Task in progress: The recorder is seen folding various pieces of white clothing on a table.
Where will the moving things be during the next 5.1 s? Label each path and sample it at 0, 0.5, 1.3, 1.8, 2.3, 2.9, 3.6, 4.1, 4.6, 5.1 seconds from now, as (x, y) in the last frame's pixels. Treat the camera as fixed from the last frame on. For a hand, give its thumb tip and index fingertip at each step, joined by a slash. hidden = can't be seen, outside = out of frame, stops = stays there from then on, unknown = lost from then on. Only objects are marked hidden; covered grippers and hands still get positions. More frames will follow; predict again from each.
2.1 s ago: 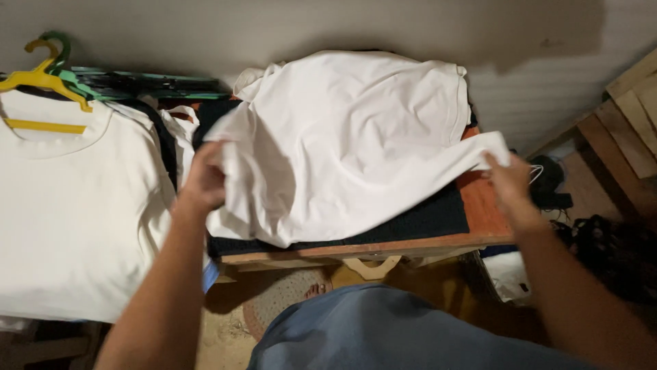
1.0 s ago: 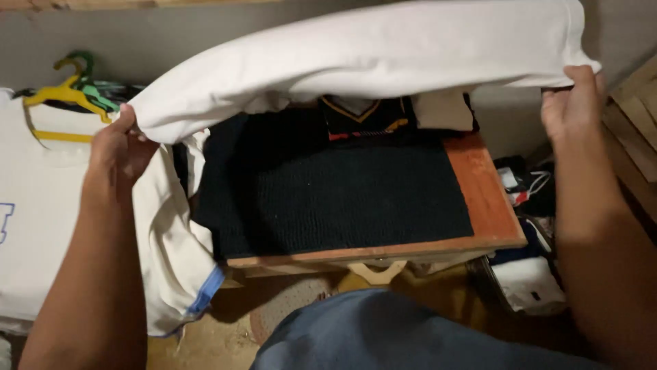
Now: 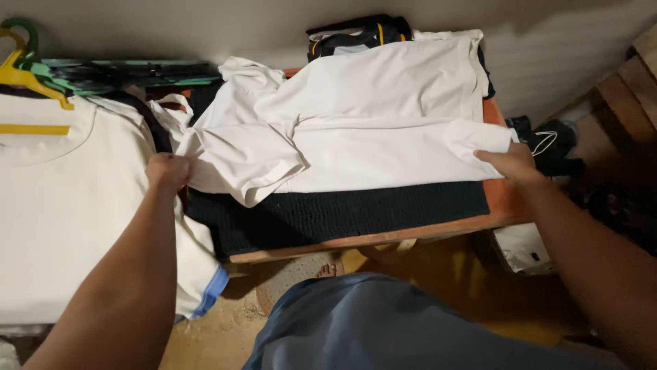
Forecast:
plain white T-shirt: (349, 123) (348, 123) (332, 155) (337, 153) (325, 154) (333, 147) (349, 153) (332, 145) (332, 147) (333, 155)
left hand: (183, 156)/(183, 158) (149, 148)/(152, 158) (182, 195)/(172, 193) (176, 190)/(166, 194) (157, 184)/(155, 177) (193, 183)/(177, 171) (291, 168)/(291, 163) (336, 189)/(314, 161) (225, 195)/(197, 173) (193, 209)/(169, 182)
right hand: (477, 152)/(490, 143) (508, 135)/(501, 138) (362, 189)/(357, 180) (290, 154)/(278, 152) (356, 180)/(353, 166) (398, 165)/(394, 151) (497, 164)/(506, 160) (487, 160)/(489, 162) (464, 150)/(464, 141) (272, 166)/(273, 155)

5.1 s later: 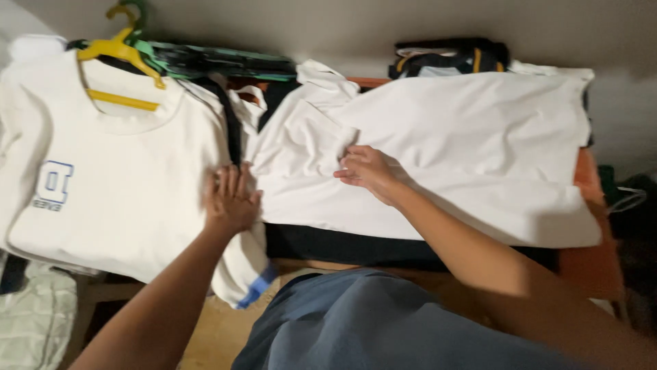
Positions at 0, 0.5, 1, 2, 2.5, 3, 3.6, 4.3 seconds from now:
plain white T-shirt: (406, 159) (401, 160) (400, 164) (390, 164) (393, 157) stops
left hand: (259, 189)/(243, 158) (270, 156)/(259, 147) (288, 142)/(277, 136) (261, 150)/(250, 153) (275, 162)/(281, 152) (273, 166)/(264, 138) (260, 163)/(257, 145) (259, 181)/(270, 171)
right hand: (345, 160)/(345, 149) (331, 159)/(338, 147) (329, 145)/(331, 144) (325, 184)/(334, 173) (319, 185)/(316, 165) (316, 187)/(326, 157) (318, 184)/(325, 157) (313, 184)/(307, 163)

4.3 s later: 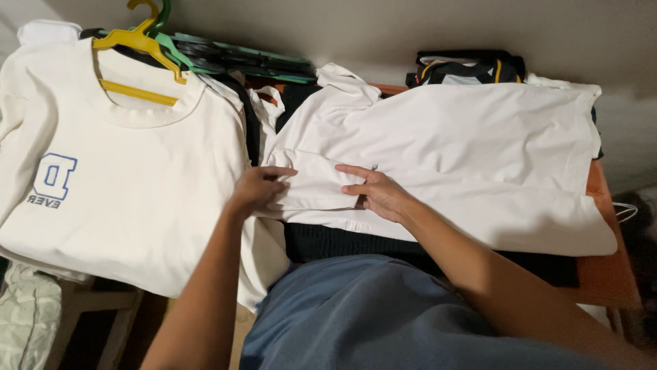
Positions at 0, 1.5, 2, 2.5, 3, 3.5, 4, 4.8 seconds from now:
plain white T-shirt: (423, 166) (422, 161) (432, 166) (428, 170) (445, 189) (439, 182) (451, 189) (435, 204)
left hand: (284, 185)/(295, 175) (373, 204)/(382, 181) (378, 202)/(381, 179) (402, 197)/(388, 173) (389, 127)/(398, 103) (376, 140)/(381, 122) (366, 115)/(364, 102) (311, 156)/(290, 153)
right hand: (343, 190)/(334, 168) (401, 210)/(406, 180) (530, 221)/(549, 197) (558, 198)/(557, 180) (560, 126)/(552, 115) (566, 118)/(563, 115) (592, 164)/(591, 155) (467, 210)/(451, 206)

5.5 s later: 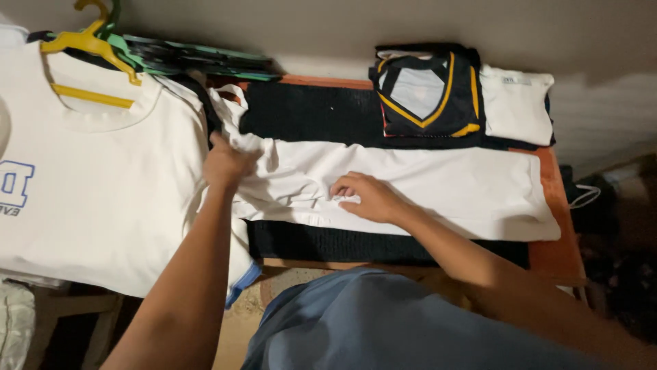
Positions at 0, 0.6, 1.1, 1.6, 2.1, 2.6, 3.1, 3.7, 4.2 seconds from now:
plain white T-shirt: (385, 185) (390, 195) (399, 196) (404, 201) (395, 194) (389, 202) (384, 203) (380, 193) (381, 193)
left hand: (257, 143)/(228, 149) (268, 154)/(255, 145) (263, 167)/(264, 156) (254, 146)/(247, 148) (254, 153)/(242, 158) (252, 133)/(261, 150) (238, 137)/(246, 138) (240, 146)/(239, 146) (234, 155)/(215, 142)
right hand: (343, 207)/(335, 195) (303, 212)/(278, 206) (308, 209)/(301, 211) (341, 123)/(333, 114) (325, 142)/(318, 132) (298, 162)/(299, 139) (317, 114)/(316, 121) (353, 58)/(348, 65) (356, 61)/(346, 57)

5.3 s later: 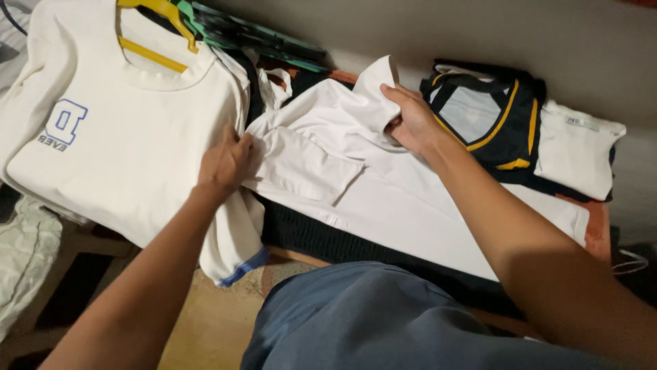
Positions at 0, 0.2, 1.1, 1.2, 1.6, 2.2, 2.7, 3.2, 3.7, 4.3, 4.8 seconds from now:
plain white T-shirt: (406, 200) (404, 200) (413, 204) (409, 204) (396, 198) (391, 192) (400, 192) (399, 200) (401, 207) (393, 198) (404, 189)
left hand: (257, 154)/(250, 145) (260, 152)/(251, 137) (318, 124)/(287, 124) (318, 126)/(282, 127) (286, 120)/(261, 120) (263, 119)/(265, 123) (261, 101)/(256, 118) (257, 121)/(259, 132) (251, 117)/(255, 120) (230, 99)/(229, 103) (249, 104)/(254, 91)
right hand: (383, 86)/(371, 85) (377, 93)/(369, 89) (317, 248)/(300, 240) (331, 239)/(315, 232) (458, 233)/(455, 230) (544, 229)/(553, 215) (585, 225)/(575, 216) (592, 233)/(585, 229) (572, 212)/(572, 230) (574, 208)/(572, 217) (588, 206)/(597, 202)

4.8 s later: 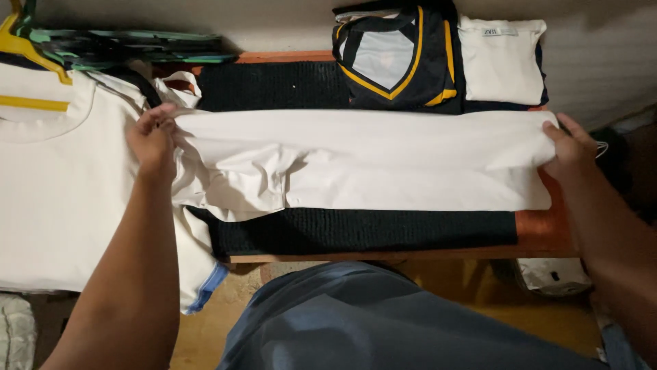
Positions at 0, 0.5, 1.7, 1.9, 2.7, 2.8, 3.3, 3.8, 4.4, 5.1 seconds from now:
plain white T-shirt: (359, 161) (365, 157) (357, 162) (356, 159) (369, 158) (370, 159) (373, 162) (370, 158) stops
left hand: (173, 121)/(173, 106) (204, 156)/(183, 127) (205, 153)/(204, 143) (195, 156)/(200, 155) (186, 162)/(207, 166) (186, 133)/(202, 144) (228, 136)/(216, 151) (231, 144)/(223, 147) (230, 137)/(224, 154) (228, 129)/(220, 143)
right hand: (541, 124)/(549, 117) (495, 120)/(499, 102) (289, 154)/(277, 144) (294, 149)/(275, 152) (276, 170)/(278, 156) (276, 149)/(277, 131) (294, 141)/(298, 123) (298, 151)/(304, 131) (301, 144)/(306, 138) (300, 147)/(305, 143)

